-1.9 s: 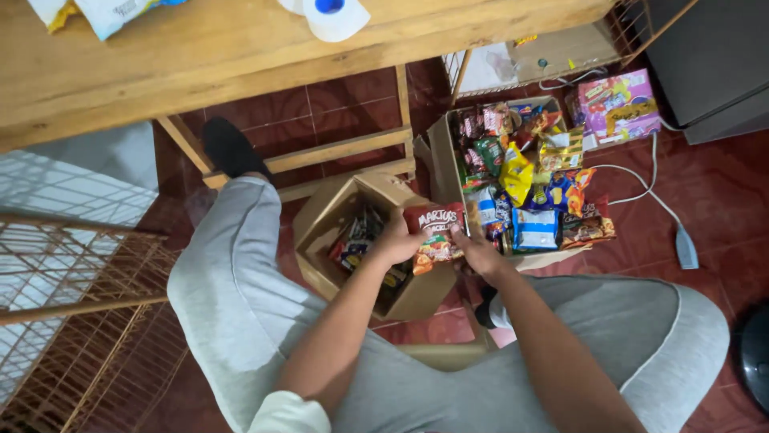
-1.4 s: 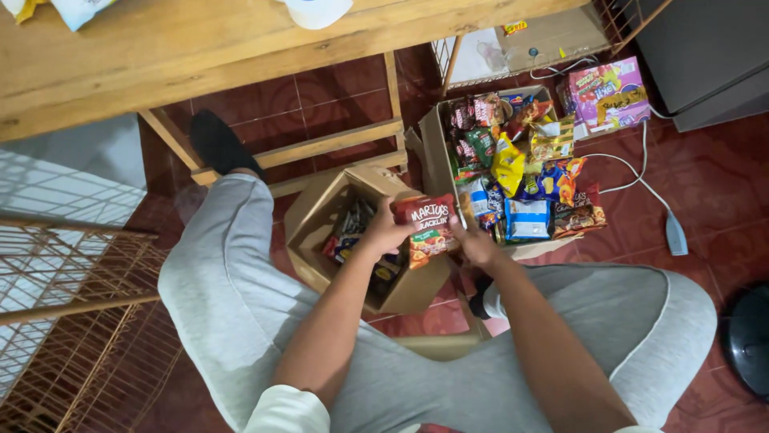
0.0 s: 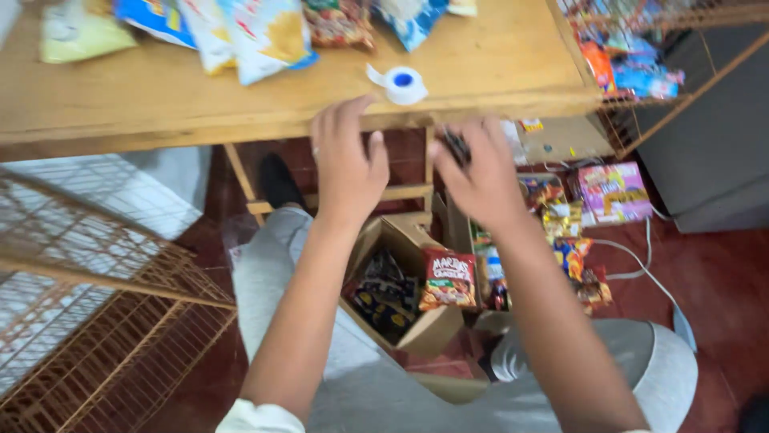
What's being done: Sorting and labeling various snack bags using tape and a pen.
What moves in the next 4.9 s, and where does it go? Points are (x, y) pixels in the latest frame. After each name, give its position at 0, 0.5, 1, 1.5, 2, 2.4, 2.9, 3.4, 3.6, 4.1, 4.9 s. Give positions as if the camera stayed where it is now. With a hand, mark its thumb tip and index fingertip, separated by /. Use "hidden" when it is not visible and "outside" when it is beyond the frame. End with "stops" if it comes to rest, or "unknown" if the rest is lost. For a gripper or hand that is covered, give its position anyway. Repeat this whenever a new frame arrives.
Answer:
white tape roll with blue core: (404, 84) (412, 112) (473, 260) (467, 254) (473, 242) (479, 238) (476, 235) (476, 236) (470, 241) (478, 250) (445, 168)
black pen: (455, 146) (424, 104) (499, 252) (497, 245) (495, 248) (487, 255) (489, 253) (495, 245) (495, 245) (509, 235) (479, 175)
left hand: (376, 136)/(367, 99) (391, 132)/(396, 103) (468, 263)/(472, 247) (465, 257)/(471, 242) (467, 241)/(464, 236) (465, 245)/(467, 238) (463, 239)/(464, 232) (461, 239)/(467, 236) (461, 238)/(462, 235) (451, 240)/(441, 232) (416, 136)/(385, 114)
right hand: (438, 149)/(445, 134) (416, 128)/(423, 109) (488, 267)/(477, 260) (479, 258)/(471, 257) (473, 255)/(474, 248) (473, 256)/(481, 244) (470, 253)/(478, 241) (472, 250)/(476, 242) (473, 253)/(472, 249) (498, 248)/(486, 248) (458, 186)/(462, 178)

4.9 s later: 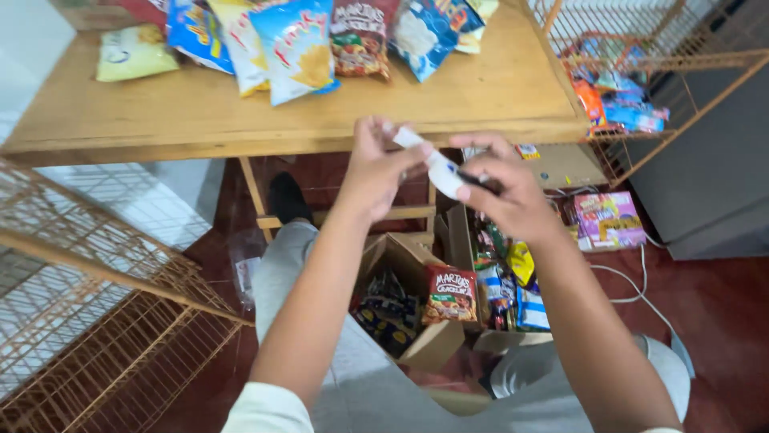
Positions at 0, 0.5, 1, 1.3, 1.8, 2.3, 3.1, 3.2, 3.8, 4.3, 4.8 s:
red Marty's Cracklin' snack bag: (451, 295) (451, 295) (451, 295) (451, 295) (451, 295) (451, 291) (457, 258) (459, 255) (462, 251) stops
white tape roll with blue core: (447, 176) (395, 119) (405, 109) stops
black pen: (478, 182) (406, 125) (492, 151) (496, 238) (492, 257) (478, 264) (488, 247) (490, 246) (490, 258) (495, 253) (487, 257)
left hand: (420, 148)/(391, 128) (387, 101)/(351, 72) (401, 182)/(391, 153) (450, 257)/(460, 230) (462, 274)/(472, 261) (448, 298)/(436, 257) (466, 293)/(463, 234) (470, 292)/(467, 231) (479, 290)/(447, 213) (480, 288)/(449, 211) (480, 280)/(446, 212)
right hand: (460, 192)/(463, 185) (400, 134)/(404, 117) (466, 155)/(468, 146) (478, 249)/(478, 237) (479, 260)/(482, 255) (464, 278)/(466, 263) (479, 262)/(476, 244) (480, 264)/(477, 242) (469, 270)/(476, 243) (473, 266)/(480, 245) (459, 270)/(476, 248)

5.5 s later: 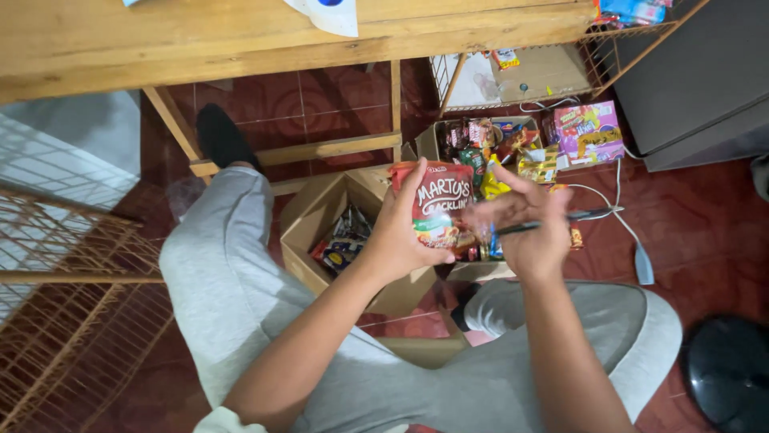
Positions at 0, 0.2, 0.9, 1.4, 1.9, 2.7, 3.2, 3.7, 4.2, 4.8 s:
red Marty's Cracklin' snack bag: (440, 204) (442, 201) (438, 204) (436, 201) (438, 200) (427, 193) outside outside outside outside
white tape roll with blue core: (332, 10) (332, 10) (332, 10) (332, 10) (332, 10) (332, 10) (332, 10) (332, 10) (332, 10) (402, 159)
black pen: (547, 221) (519, 247) (512, 260) (503, 257) (505, 255) (493, 218) (299, 23) outside (397, 19) (456, 140)
left hand: (451, 258)/(418, 157) (454, 262)/(421, 156) (450, 267)/(422, 157) (450, 264)/(416, 157) (453, 261)/(417, 155) (433, 253)/(404, 138) (241, 43)/outside outside (283, 68)/(277, 7) (381, 164)/(376, 115)
right hand: (564, 181)/(495, 175) (476, 225)/(462, 232) (449, 231)/(475, 244) (441, 232)/(469, 245) (444, 230)/(468, 243) (447, 223)/(461, 181) (287, 31)/outside outside (374, 50)/(372, 10) (419, 170)/(421, 159)

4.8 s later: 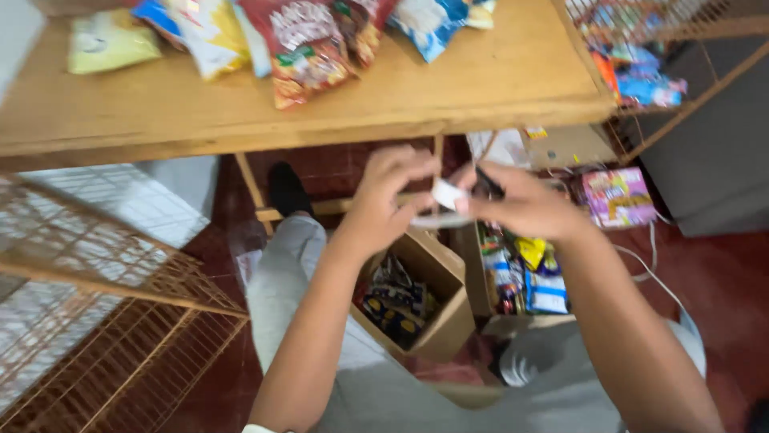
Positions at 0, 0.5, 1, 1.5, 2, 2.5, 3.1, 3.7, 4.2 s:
white tape roll with blue core: (451, 196) (483, 261) (486, 258) (481, 252) (471, 255) (476, 246) (474, 251) stops
black pen: (488, 183) (498, 260) (508, 256) (501, 260) (481, 265) (486, 252) (494, 248) (497, 248) (499, 253)
left hand: (429, 202)/(428, 165) (469, 270)/(471, 259) (465, 260)/(469, 248) (466, 262)/(466, 241) (460, 251)/(460, 244) (457, 248)/(459, 237) (461, 246)/(465, 222) (470, 268)/(479, 242) (466, 263)/(474, 245)
right hand: (459, 207)/(460, 198) (482, 266)/(474, 268) (487, 265)/(482, 267) (482, 266)/(473, 255) (466, 269)/(470, 252) (468, 266)/(471, 246) (474, 260)/(470, 260) (487, 273)/(481, 270) (483, 274)/(477, 272)

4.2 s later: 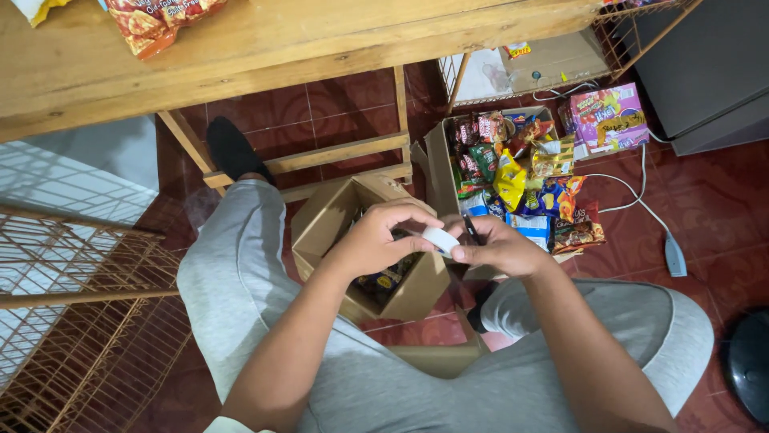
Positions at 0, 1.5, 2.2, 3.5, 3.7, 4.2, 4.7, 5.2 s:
white tape roll with blue core: (441, 241) (445, 225) (442, 224) (442, 219) (440, 219) (434, 221) (419, 200) (305, 30)
black pen: (471, 230) (448, 236) (446, 234) (452, 228) (462, 225) (467, 220) (452, 205) (322, 28)
small white piece of tape: hidden hidden hidden hidden (419, 215) (413, 216) (382, 173) (380, 156)
left hand: (430, 247)/(439, 226) (427, 226)/(427, 220) (425, 226)/(428, 217) (426, 226)/(422, 220) (413, 215)/(413, 212) (405, 210)/(415, 214) (375, 169)/(378, 171) (270, 38)/(284, 41)
right hand: (452, 256)/(447, 251) (433, 246)/(444, 233) (433, 243)/(442, 228) (439, 236)/(444, 221) (442, 238)/(448, 221) (441, 233)/(444, 230) (429, 219)/(436, 205) (313, 55)/(336, 3)

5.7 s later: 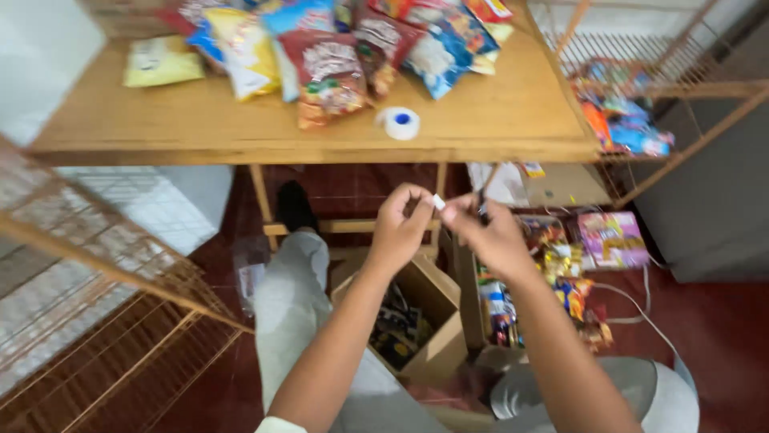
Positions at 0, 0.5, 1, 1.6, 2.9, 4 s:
black pen: (482, 208) (555, 245) (554, 252) (590, 258) (544, 235) (503, 248)
yellow Cheez snack bag: (527, 256) (527, 256) (527, 256) (527, 256) (502, 256) (468, 277)
small white piece of tape: (439, 202) (527, 243) hidden hidden hidden hidden
left hand: (432, 202)/(432, 207) (509, 249)/(509, 251) (529, 253)/(528, 256) (562, 259)/(559, 263) (487, 245)/(483, 244) (452, 281)/(456, 258)
right hand: (453, 209)/(448, 214) (532, 249)/(531, 255) (554, 259)/(556, 253) (573, 260)/(569, 267) (522, 238)/(541, 230) (483, 254)/(482, 258)

